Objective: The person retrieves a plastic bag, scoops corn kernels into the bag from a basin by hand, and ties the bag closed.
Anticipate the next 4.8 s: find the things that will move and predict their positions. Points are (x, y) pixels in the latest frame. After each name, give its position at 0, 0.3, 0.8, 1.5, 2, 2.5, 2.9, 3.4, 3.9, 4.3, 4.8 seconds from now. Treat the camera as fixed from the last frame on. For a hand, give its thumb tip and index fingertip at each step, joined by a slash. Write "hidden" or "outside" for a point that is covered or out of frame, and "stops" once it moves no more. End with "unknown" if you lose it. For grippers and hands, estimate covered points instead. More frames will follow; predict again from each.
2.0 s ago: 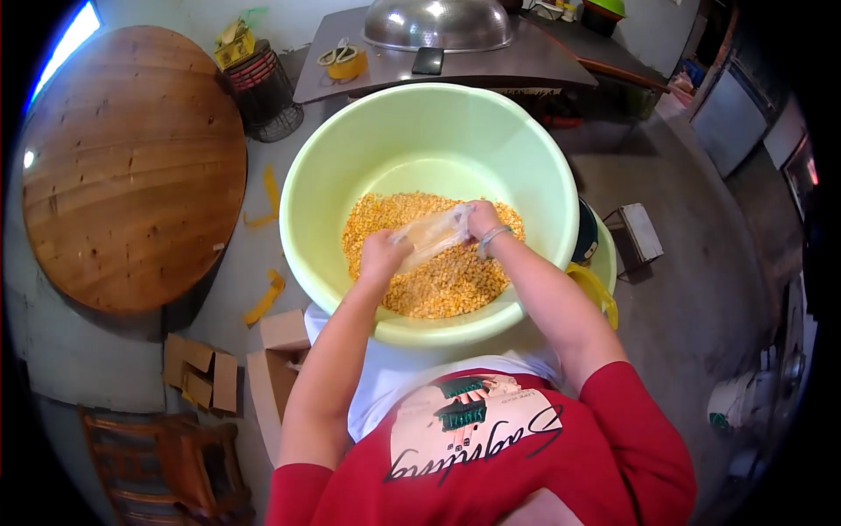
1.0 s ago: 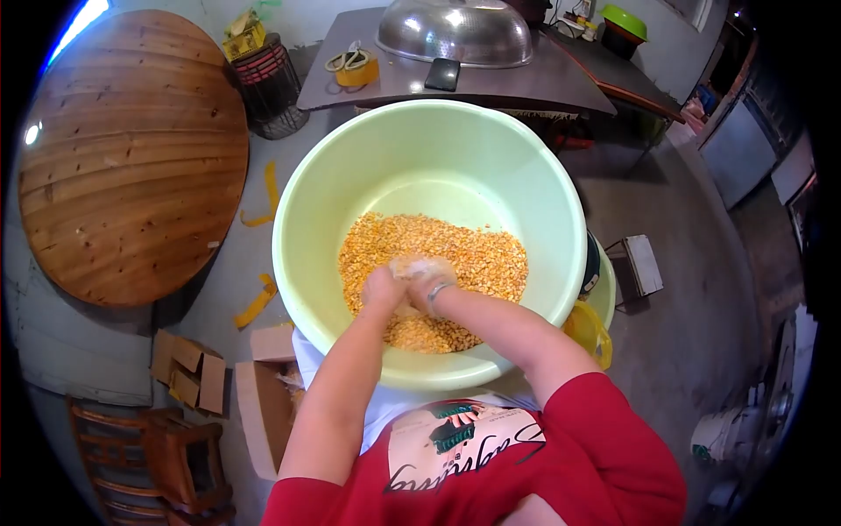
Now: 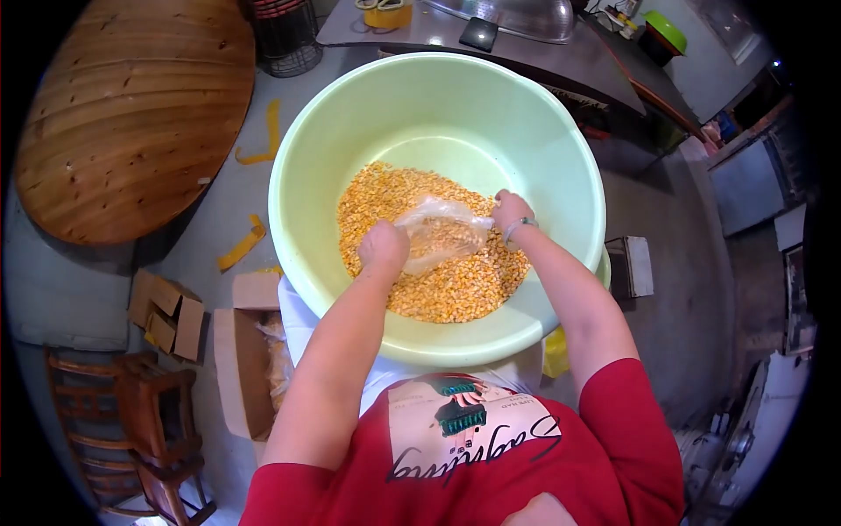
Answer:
clear plastic bag: (442, 234) (445, 239) (446, 240) (437, 250) (442, 237) (442, 244) (440, 248) (442, 249) (432, 251) (435, 249) (440, 250)
left hand: (399, 231)/(389, 235) (411, 235)/(399, 242) (414, 244)/(403, 241) (423, 250)/(410, 245) (400, 235)/(395, 231) (408, 236)/(397, 232) (414, 248)/(398, 236) (409, 256)/(398, 243) (408, 249)/(396, 243) (407, 252)/(400, 247) (405, 253)/(401, 248)
right hand: (496, 206)/(499, 199) (485, 235)/(496, 230) (488, 206)/(497, 212) (436, 216)/(443, 220) (443, 252)/(438, 249) (493, 205)/(491, 197) (476, 230)/(485, 227) (478, 219)/(486, 225) (417, 233)/(426, 244) (414, 241)/(411, 243) (458, 213)/(444, 209)

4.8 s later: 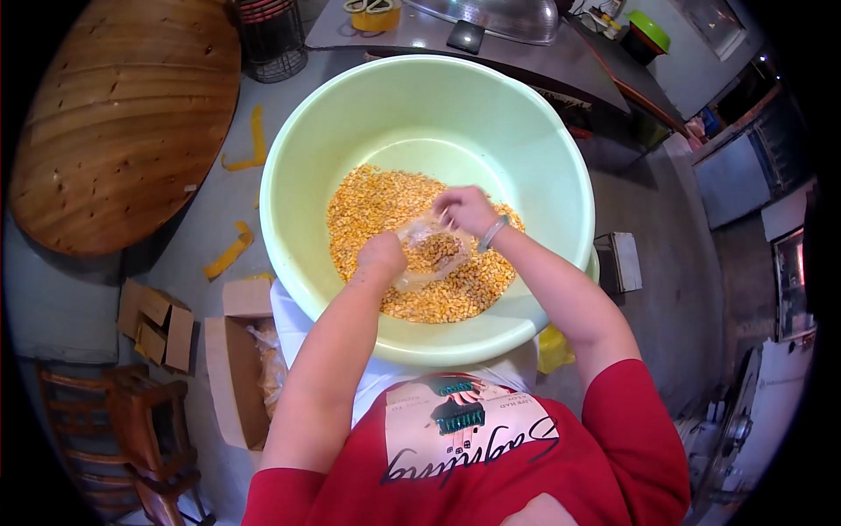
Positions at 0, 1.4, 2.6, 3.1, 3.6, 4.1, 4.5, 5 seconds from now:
left hand: (397, 255)/(392, 250) (400, 240)/(396, 239) (407, 236)/(398, 237) stops
right hand: (449, 213)/(435, 210) (462, 191)/(463, 207) (490, 206)/(485, 208) (456, 245)/(463, 244) (462, 230)/(467, 234) (412, 222)/(421, 235) (436, 222)/(435, 222) (454, 247)/(443, 250)

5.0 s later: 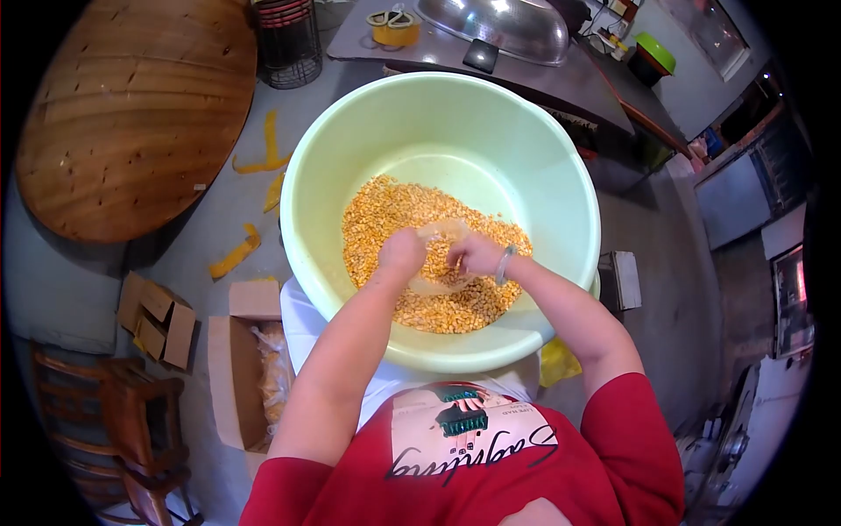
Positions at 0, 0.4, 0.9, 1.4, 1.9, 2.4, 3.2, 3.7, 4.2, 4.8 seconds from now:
left hand: (419, 244)/(413, 243) (421, 246)/(415, 246) (423, 252)/(416, 249) (418, 251)/(414, 250) (418, 250)/(415, 250) (418, 250)/(414, 250) (412, 245)/(408, 247) (409, 250)/(403, 247) (401, 254)/(397, 249) (415, 244)/(405, 249)
right hand: (466, 258)/(455, 260) (478, 255)/(482, 253) (467, 258)/(473, 260) (455, 222)/(462, 236) (432, 263)/(436, 263) (482, 255)/(483, 257) (467, 256)/(475, 264) (429, 240)/(433, 250) (418, 251)/(414, 256) (480, 245)/(481, 242)

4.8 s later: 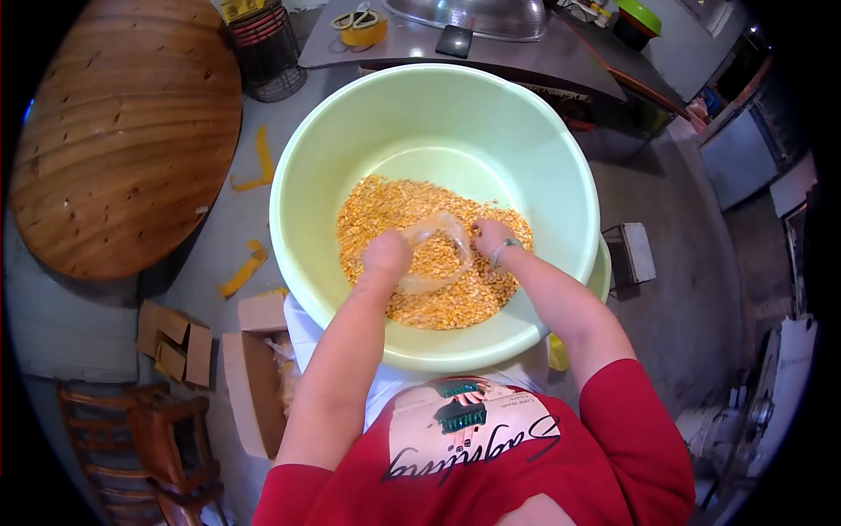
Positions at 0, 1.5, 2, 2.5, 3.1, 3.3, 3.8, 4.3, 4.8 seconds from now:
right hand: (474, 235)/(475, 231) (415, 237)/(424, 245) (437, 225)/(434, 230) (467, 256)/(471, 256) (455, 260)/(466, 268) (453, 260)/(462, 269) (451, 227)/(459, 240) (414, 244)/(419, 246) (452, 243)/(463, 214)

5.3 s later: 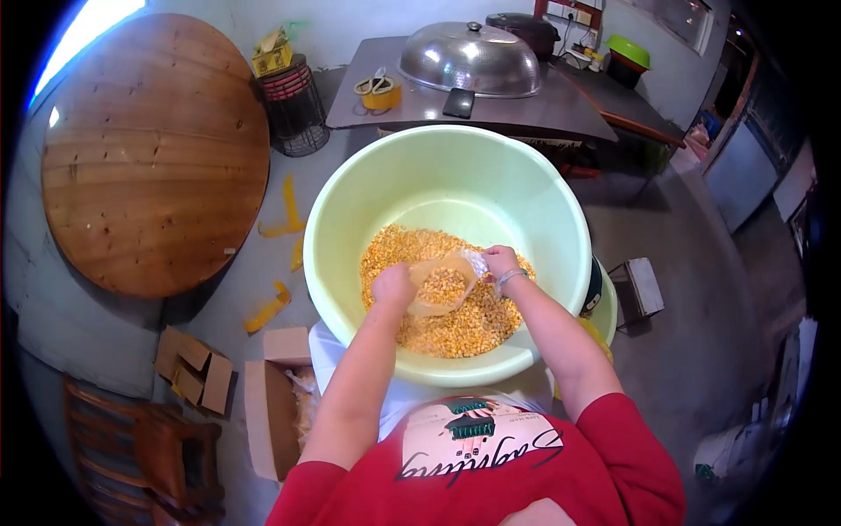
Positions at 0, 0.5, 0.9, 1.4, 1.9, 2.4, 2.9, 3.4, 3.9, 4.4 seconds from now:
clear plastic bag: (442, 284) (438, 294) (435, 286) (436, 295) (442, 297) (437, 301) (439, 297) stops
left hand: (407, 280)/(407, 276) (413, 296)/(402, 288) (395, 291)/(397, 284) (394, 298)/(396, 296) (412, 272)/(418, 280) (414, 275)/(420, 281) (435, 275)/(431, 274) (418, 269)/(414, 270) (434, 271)/(425, 273) (444, 269)/(444, 261)
right hand: (483, 257)/(478, 252) (476, 282)/(461, 273) (466, 252)/(464, 258) (459, 246)/(455, 252) (455, 254)/(448, 259) (438, 268)/(439, 274) (438, 274)/(435, 266) (439, 285)/(431, 284) (437, 289)/(436, 278) (435, 286)/(434, 291)

